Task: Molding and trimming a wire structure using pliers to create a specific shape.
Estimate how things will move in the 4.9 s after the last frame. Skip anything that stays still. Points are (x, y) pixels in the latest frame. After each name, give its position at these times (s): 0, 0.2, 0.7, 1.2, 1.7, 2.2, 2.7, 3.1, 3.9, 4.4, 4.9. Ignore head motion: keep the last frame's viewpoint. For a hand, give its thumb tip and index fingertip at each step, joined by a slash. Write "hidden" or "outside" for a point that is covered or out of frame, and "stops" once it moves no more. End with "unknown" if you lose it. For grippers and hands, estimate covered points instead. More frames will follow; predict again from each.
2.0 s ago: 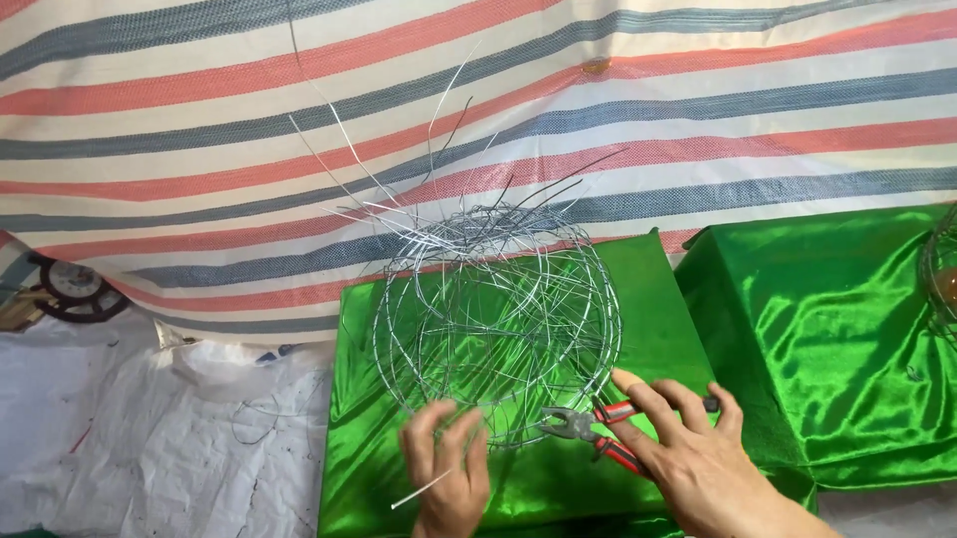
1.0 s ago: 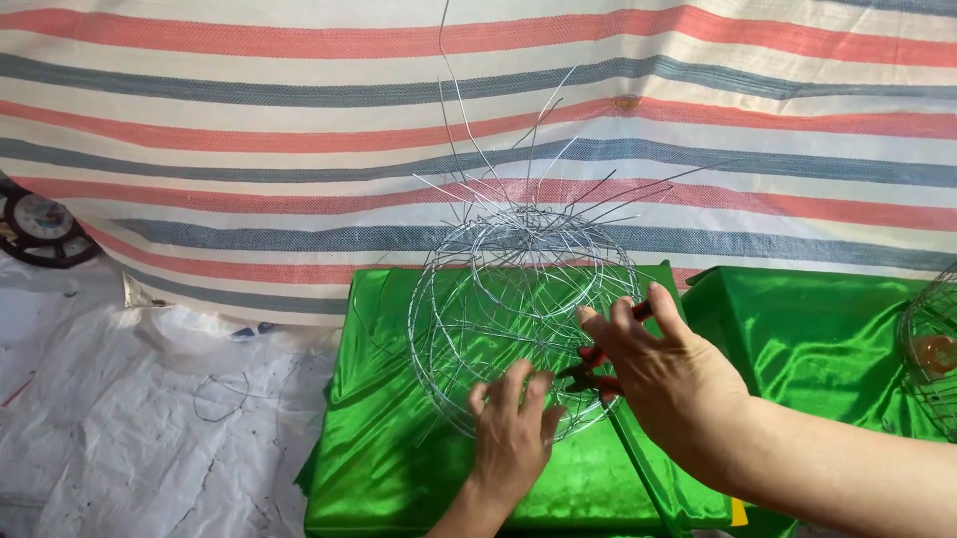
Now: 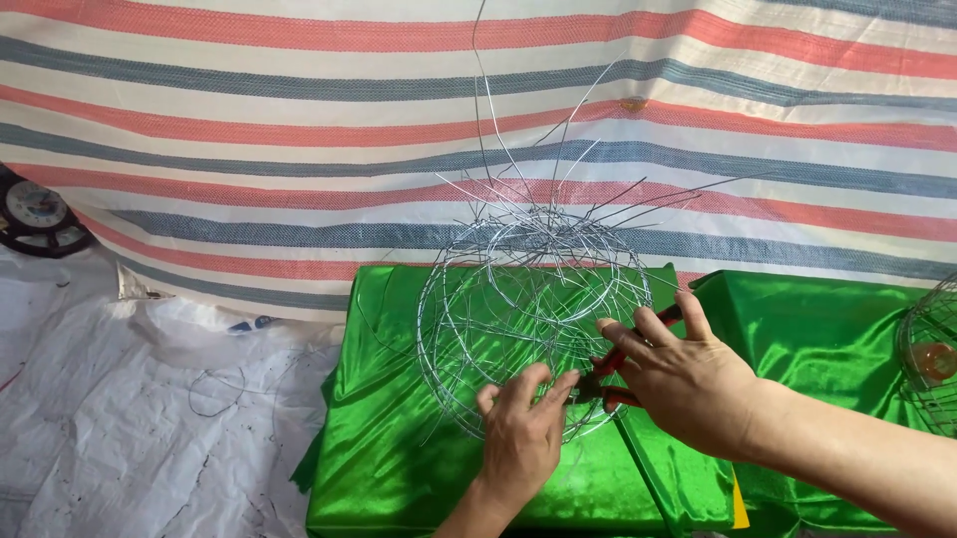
red-handled pliers: (613, 377) (623, 377) (701, 441) (676, 442) (743, 455) (743, 455) (743, 455) (652, 443) (651, 455) (613, 462) (597, 450)
round silver wire frame with loose ends: (534, 329) (536, 331) (554, 323) (551, 327) (546, 324) stops
left hand: (564, 405)/(571, 372) (566, 406)/(566, 377) (571, 382)/(563, 351) (562, 409)/(556, 375) (560, 390)/(556, 364) (554, 403)/(552, 365) (554, 390)/(552, 378) (544, 394)/(550, 373) (550, 403)/(552, 371) (556, 415)/(552, 369) (551, 417)/(547, 375)
right hand: (614, 402)/(610, 361) (632, 398)/(616, 358) (687, 486)/(697, 443) (619, 451)/(637, 418) (577, 342)/(557, 355) (566, 304)/(549, 296) (601, 419)/(627, 364) (638, 471)/(661, 465) (651, 509)/(622, 457) (609, 528)/(580, 460) (589, 519)/(561, 455)

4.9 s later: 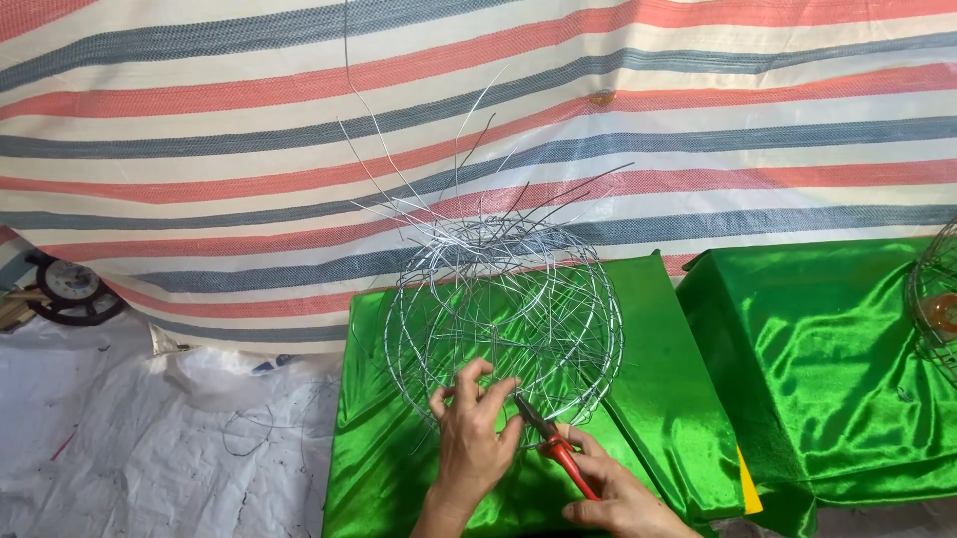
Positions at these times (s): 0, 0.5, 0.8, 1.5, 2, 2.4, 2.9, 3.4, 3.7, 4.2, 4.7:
red-handled pliers: (559, 450) (555, 453) (556, 455) (555, 454) (552, 454) (553, 449) (548, 450) (548, 451) (551, 449) (566, 458) (650, 434)
left hand: (524, 421)/(513, 381) (523, 426)/(516, 388) (524, 426)/(516, 390) (521, 424)/(513, 388) (520, 424)/(512, 393) (506, 398)/(507, 364) (506, 402)/(510, 375) (504, 408)/(513, 381) (507, 405)/(515, 376) (503, 395)/(506, 370) (501, 381)/(504, 363)
right hand: (565, 519)/(535, 458) (556, 520)/(530, 464) (558, 515)/(535, 465) (558, 517)/(533, 467) (554, 513)/(533, 468) (548, 508)/(529, 457) (542, 512)/(526, 455) (543, 512)/(525, 461) (543, 507)/(523, 460) (570, 511)/(547, 469) (640, 465)/(655, 442)

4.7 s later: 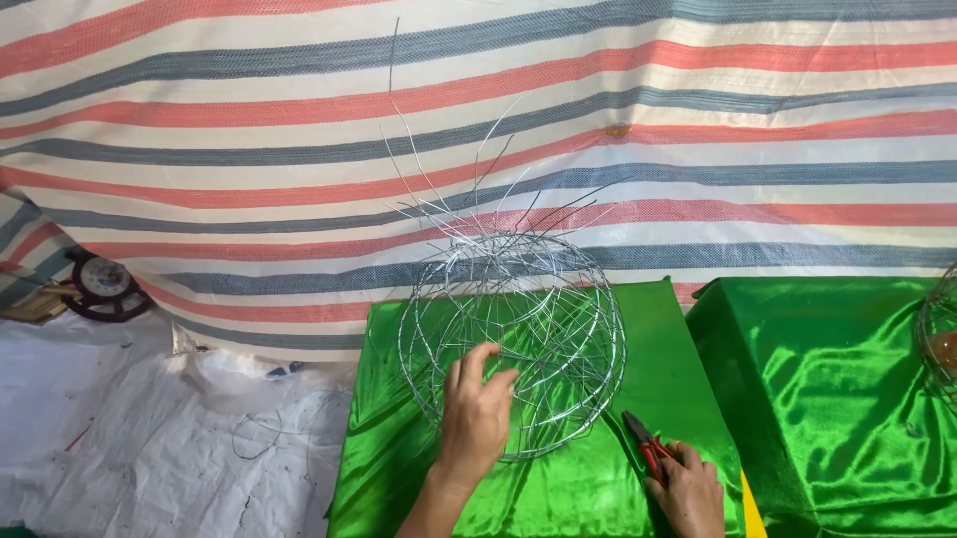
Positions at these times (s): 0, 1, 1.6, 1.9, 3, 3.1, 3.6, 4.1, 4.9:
left hand: (511, 384)/(514, 367) (530, 391)/(521, 387) (522, 389)/(517, 372) (488, 369)/(499, 346) (522, 363)/(507, 359) (519, 362)/(507, 357) (511, 359)/(508, 348) (515, 364)/(514, 351) (514, 352)/(523, 347)
right hand: (643, 486)/(659, 464) (509, 341)/(512, 343) (524, 344)/(515, 301) (552, 351)/(552, 314) (514, 344)/(508, 334) (511, 351)/(514, 335) (510, 344)/(512, 335) (530, 322)/(494, 310) (515, 346)/(505, 320)

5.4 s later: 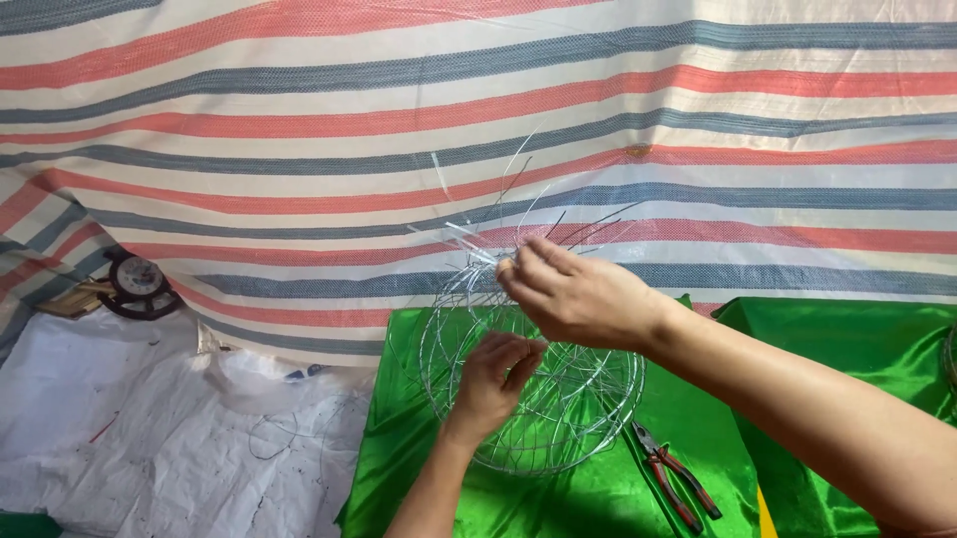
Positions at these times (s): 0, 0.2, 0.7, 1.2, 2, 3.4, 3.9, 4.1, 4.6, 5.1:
left hand: (539, 354)/(544, 353) (545, 362)/(549, 348) (553, 381)/(546, 381) (552, 390)/(547, 386) (551, 377)/(546, 376) (538, 358)/(532, 335) (540, 372)/(537, 334) (541, 366)/(534, 334) stops
right hand: (534, 289)/(522, 276) (536, 286)/(522, 271) (533, 337)/(534, 335) (548, 323)/(550, 323) (553, 315)/(545, 313) (573, 354)/(578, 350) (575, 363)/(566, 370) (570, 363)/(560, 365) (555, 377)/(537, 366) (567, 370)/(540, 346)

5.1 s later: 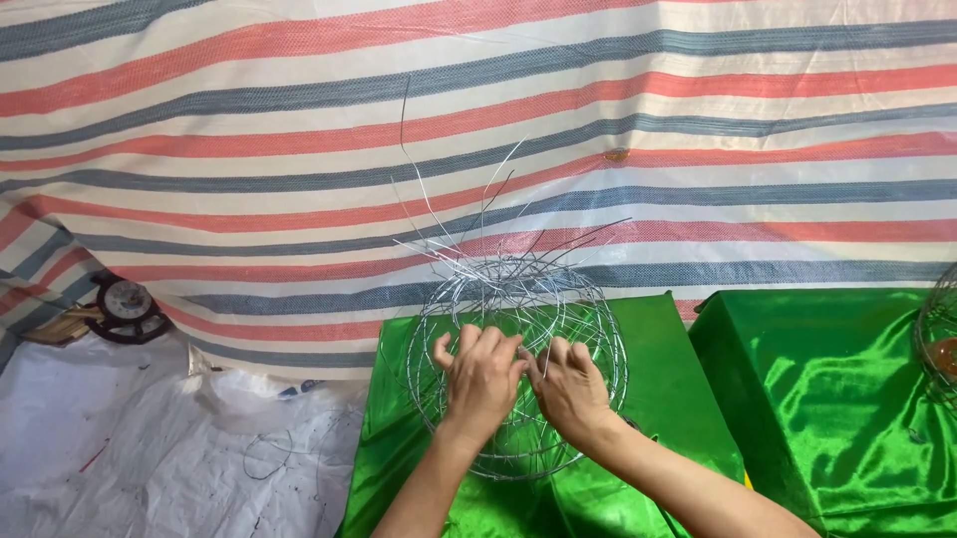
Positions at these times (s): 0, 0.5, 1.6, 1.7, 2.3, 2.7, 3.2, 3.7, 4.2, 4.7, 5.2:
left hand: (528, 366)/(520, 343) (517, 350)/(518, 346) (524, 364)/(514, 345) (525, 362)/(511, 346) (504, 370)/(509, 361) (526, 357)/(513, 357) (534, 362)/(519, 346) (537, 365)/(511, 337) (531, 359)/(519, 360) (525, 353)/(520, 347) (511, 359)/(508, 339)
right hand: (554, 372)/(526, 349) (549, 369)/(533, 365) (532, 388)/(536, 406) (520, 386)/(525, 405) (513, 336)/(523, 359) (520, 362)/(526, 378) (537, 427)/(556, 377) (539, 404)/(552, 372) (501, 313)/(517, 322) (604, 380)/(605, 367) (645, 467)/(656, 460)

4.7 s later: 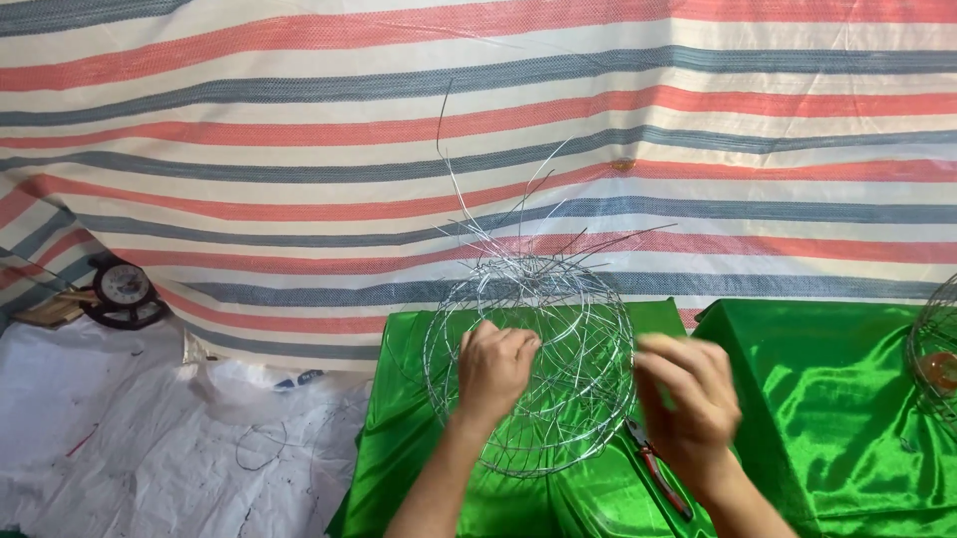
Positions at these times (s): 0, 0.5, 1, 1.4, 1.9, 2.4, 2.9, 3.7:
red-handled pliers: (655, 468) (658, 459) (677, 468) (543, 515) (537, 426) stops
left hand: (541, 344)/(535, 339) (527, 349)/(524, 331) (511, 349)/(521, 345) (516, 356)/(527, 349) (512, 360)/(525, 344) (509, 359)/(520, 354) stops
right hand: (624, 367)/(626, 354) (647, 464)/(658, 459) (684, 472)/(675, 469) (572, 526)/(520, 498) (554, 479)/(514, 429) (552, 459)/(507, 422) (540, 461)/(509, 427) (536, 460)/(531, 436)

